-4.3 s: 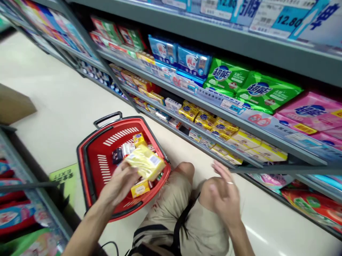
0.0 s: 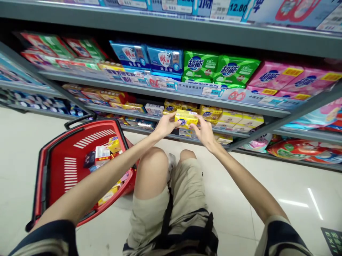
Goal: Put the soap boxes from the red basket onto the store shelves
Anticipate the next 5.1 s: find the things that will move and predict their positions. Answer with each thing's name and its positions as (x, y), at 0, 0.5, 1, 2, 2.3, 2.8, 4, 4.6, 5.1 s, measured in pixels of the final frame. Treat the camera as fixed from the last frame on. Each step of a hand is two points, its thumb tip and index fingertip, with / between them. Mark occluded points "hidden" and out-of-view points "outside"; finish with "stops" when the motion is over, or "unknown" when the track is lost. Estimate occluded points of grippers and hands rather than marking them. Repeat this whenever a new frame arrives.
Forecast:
yellow wrapped soap pack: (186, 118) (188, 109) (189, 109) stops
left hand: (183, 122)/(182, 113) (184, 114)/(183, 108) (186, 112)/(185, 104) (186, 107)/(181, 103) (187, 109)/(183, 103) (185, 108)/(182, 107) (195, 122)/(193, 124) (197, 124)/(196, 123) (190, 111)/(190, 105)
right hand: (191, 123)/(193, 114) (194, 114)/(195, 107) (197, 113)/(198, 108) (215, 113)/(216, 113) (217, 111)/(218, 113) (203, 121)/(202, 118) (206, 124)/(206, 124) (206, 125)/(206, 124) (208, 115)/(209, 111)

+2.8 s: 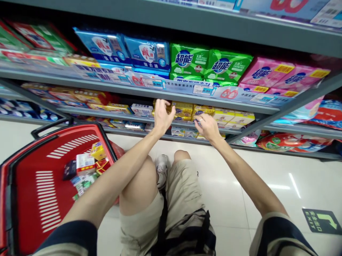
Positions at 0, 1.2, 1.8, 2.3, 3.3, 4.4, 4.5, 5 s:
red soap box with yellow edges: (103, 166) (103, 166) (103, 166) (103, 166) (103, 166) (103, 166) (103, 166) (87, 164)
left hand: (175, 108)/(173, 107) (187, 121)/(185, 124) (190, 124)/(189, 122) (182, 111)/(181, 104) (183, 111)/(182, 105) unknown
right hand: (196, 121)/(195, 117) (199, 123)/(198, 123) (199, 125)/(199, 123) (201, 114)/(202, 110) (202, 113)/(204, 111) (183, 170)/(178, 168) (183, 170)/(179, 168) (163, 161)/(157, 155)

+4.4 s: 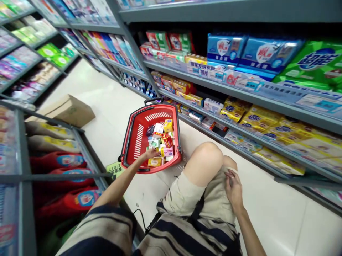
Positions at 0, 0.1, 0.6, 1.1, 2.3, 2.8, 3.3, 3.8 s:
red soap box with yellow edges: (167, 142) (167, 142) (167, 133) (205, 142) hidden hidden hidden hidden
right hand: (228, 178)/(223, 173) (229, 179)/(223, 174) (226, 160)/(223, 152) (214, 147)/(216, 134) unknown

